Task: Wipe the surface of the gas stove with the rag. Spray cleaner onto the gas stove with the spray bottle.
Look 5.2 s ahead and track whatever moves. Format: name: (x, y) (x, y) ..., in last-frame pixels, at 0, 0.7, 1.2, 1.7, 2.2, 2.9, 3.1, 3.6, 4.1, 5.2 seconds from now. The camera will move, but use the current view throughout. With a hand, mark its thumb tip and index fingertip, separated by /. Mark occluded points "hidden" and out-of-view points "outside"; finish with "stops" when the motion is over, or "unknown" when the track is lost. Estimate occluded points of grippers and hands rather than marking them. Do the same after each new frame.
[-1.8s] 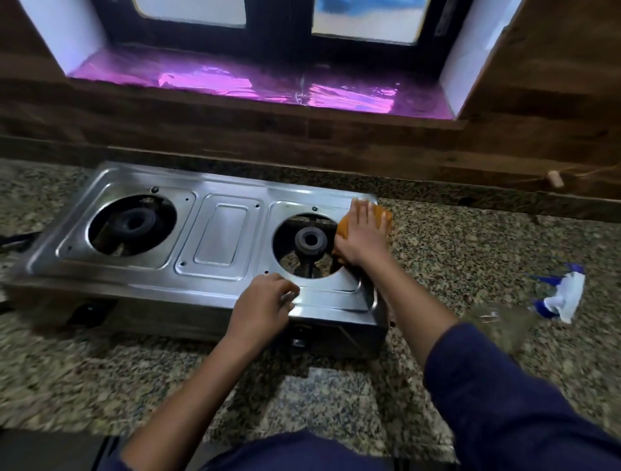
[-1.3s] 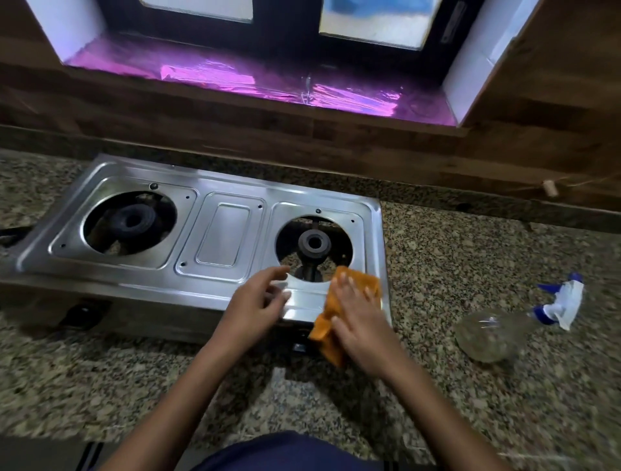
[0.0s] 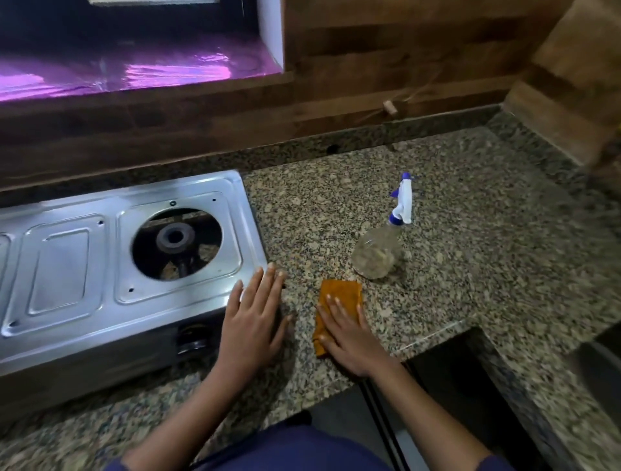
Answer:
clear spray bottle with white and blue trigger: (383, 241) (380, 244) (294, 320) (160, 444) outside outside outside outside outside (140, 438)
left hand: (287, 319)/(277, 276) (280, 321)/(278, 276) (146, 347)/(137, 303) (36, 403)/(24, 351) (42, 406)/(29, 351) outside outside outside outside (45, 346)/(44, 317)
right hand: (319, 335)/(320, 301) (380, 220)/(406, 201) (278, 271)/(273, 253) (141, 377)/(139, 360) (51, 410)/(55, 382) outside outside outside outside (123, 379)/(130, 353)

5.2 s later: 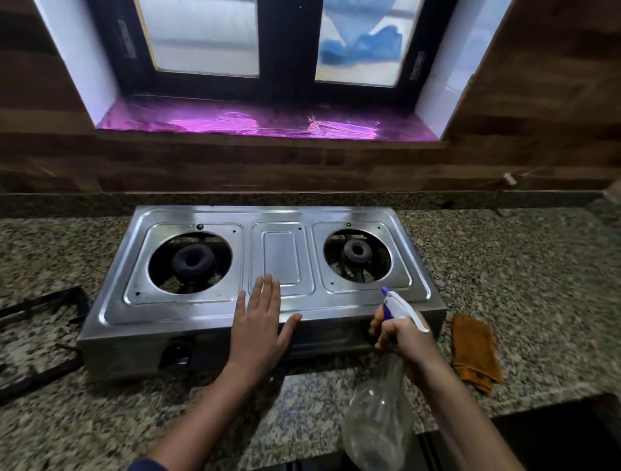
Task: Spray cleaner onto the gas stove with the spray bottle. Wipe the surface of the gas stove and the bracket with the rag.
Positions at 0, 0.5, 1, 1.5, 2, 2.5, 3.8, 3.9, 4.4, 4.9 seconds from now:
orange rag: (475, 352) (475, 352) (475, 352) (475, 352) (475, 352) (475, 352) (406, 250) (409, 262) (311, 288) (399, 297)
clear spray bottle with white and blue trigger: (383, 393) (444, 369) (453, 351) (502, 381) (505, 286) (470, 269) stops
left hand: (297, 309)/(273, 290) (354, 291)/(328, 264) (356, 294)/(329, 266) (399, 294)/(372, 263) (442, 288)/(420, 259) (438, 289)/(420, 261) (319, 295)/(301, 275) (318, 294)/(301, 273) (262, 263)/(272, 254) (311, 268)/(301, 253)
right hand: (384, 342)/(378, 325) (443, 310)/(442, 304) (450, 299)/(446, 282) (485, 329)/(470, 315) (506, 257)/(499, 239) (469, 246)/(483, 233) (395, 253)/(397, 238) (400, 267)/(400, 250) (275, 287)/(281, 263) (384, 286)/(399, 265)

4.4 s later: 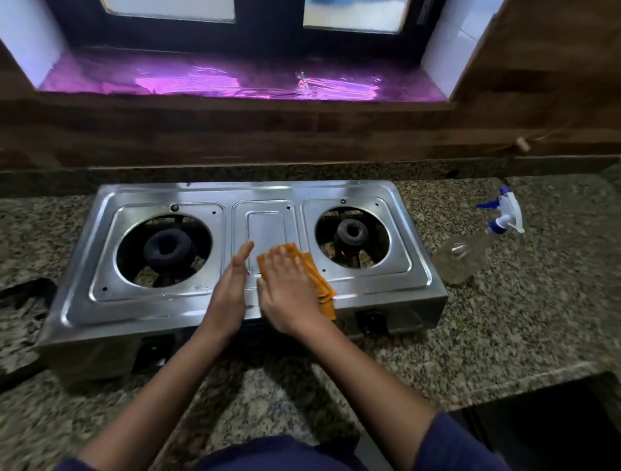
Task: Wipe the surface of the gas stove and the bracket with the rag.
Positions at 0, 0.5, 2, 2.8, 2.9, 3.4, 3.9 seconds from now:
orange rag: (301, 277) (397, 284) (291, 197) (285, 199) (282, 197) (277, 273) (277, 215)
left hand: (241, 255)/(254, 241) (300, 256)/(289, 237) (306, 267)/(291, 237) (291, 272)/(282, 238) (262, 275)/(253, 242) (209, 294)/(220, 271) (197, 297)/(213, 272)
right hand: (260, 277)/(266, 248) (381, 272)/(398, 248) (270, 188)/(270, 164) (269, 188)/(265, 171) (269, 194)/(260, 177) (265, 291)/(254, 260) (258, 202)/(279, 186)

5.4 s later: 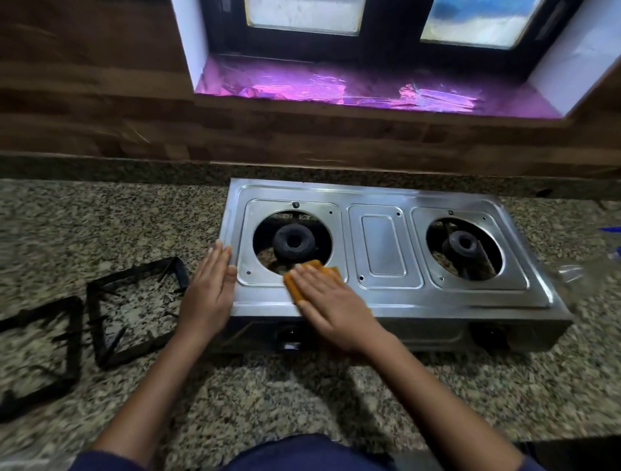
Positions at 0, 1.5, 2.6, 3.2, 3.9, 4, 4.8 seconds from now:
orange rag: (312, 284) (230, 284) (244, 210) (370, 202) (287, 201) (328, 202) (343, 239)
left hand: (235, 266)/(230, 245) (131, 249)/(184, 229) (231, 251)/(222, 224) (243, 256)/(229, 231) stops
right hand: (302, 301)/(295, 270) (207, 308)/(203, 271) (226, 200)/(231, 180) (361, 187)/(375, 177) (278, 186)/(278, 169) (319, 187)/(324, 171) (331, 225)/(331, 205)

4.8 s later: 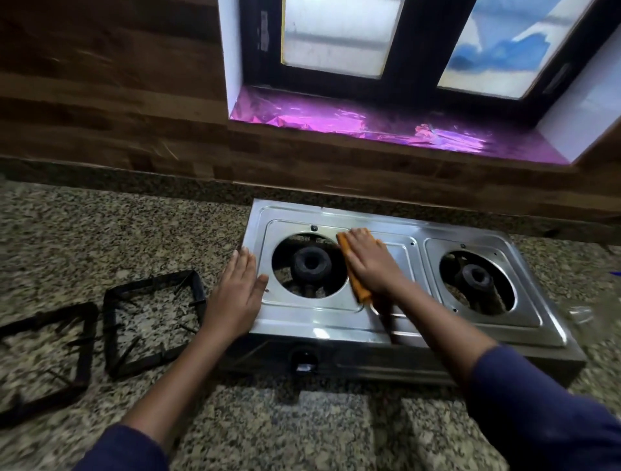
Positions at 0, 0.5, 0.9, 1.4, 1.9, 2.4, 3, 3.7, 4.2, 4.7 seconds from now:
orange rag: (358, 265) (344, 316) (241, 303) (329, 329) (450, 335) (531, 358) (530, 293) (547, 315) (511, 261) (546, 325)
left hand: (265, 275)/(251, 252) (239, 261)/(239, 248) (167, 259)/(205, 262) (268, 291)/(256, 273) (361, 321)/(339, 284) (511, 349)/(482, 307) (516, 361)/(488, 322) (506, 358)/(485, 323) (502, 357)/(484, 323) (506, 357)/(493, 317)
right hand: (348, 251)/(347, 232) (326, 312)/(341, 281) (207, 326)/(212, 291) (324, 337)/(321, 305) (433, 344)/(434, 320) (532, 354)/(526, 333) (526, 285)/(531, 270) (533, 317)/(531, 294) (506, 261)/(506, 247) (525, 326)/(506, 297)

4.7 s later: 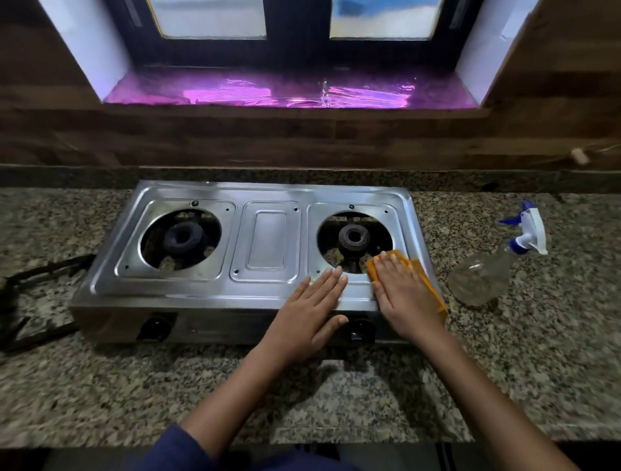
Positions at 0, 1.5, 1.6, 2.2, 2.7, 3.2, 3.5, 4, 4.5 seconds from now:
orange rag: (406, 280) (154, 216) (158, 208) (96, 296) (110, 286) (140, 221) (184, 195) (202, 262) (118, 269)
left hand: (343, 313)/(343, 275) (76, 302)/(91, 280) (78, 314)/(95, 293) (59, 274)/(80, 264) (85, 288)/(94, 273) (83, 289)/(91, 272) (83, 288)/(90, 272) (79, 288)/(87, 273) (82, 297)/(92, 284)
right hand: (376, 281)/(377, 255) (129, 207)/(144, 186) (134, 198)/(150, 179) (91, 326)/(65, 304) (94, 307)/(95, 283) (130, 218)/(119, 196) (182, 203)/(177, 178) (202, 254)/(198, 226) (124, 260)/(128, 242)

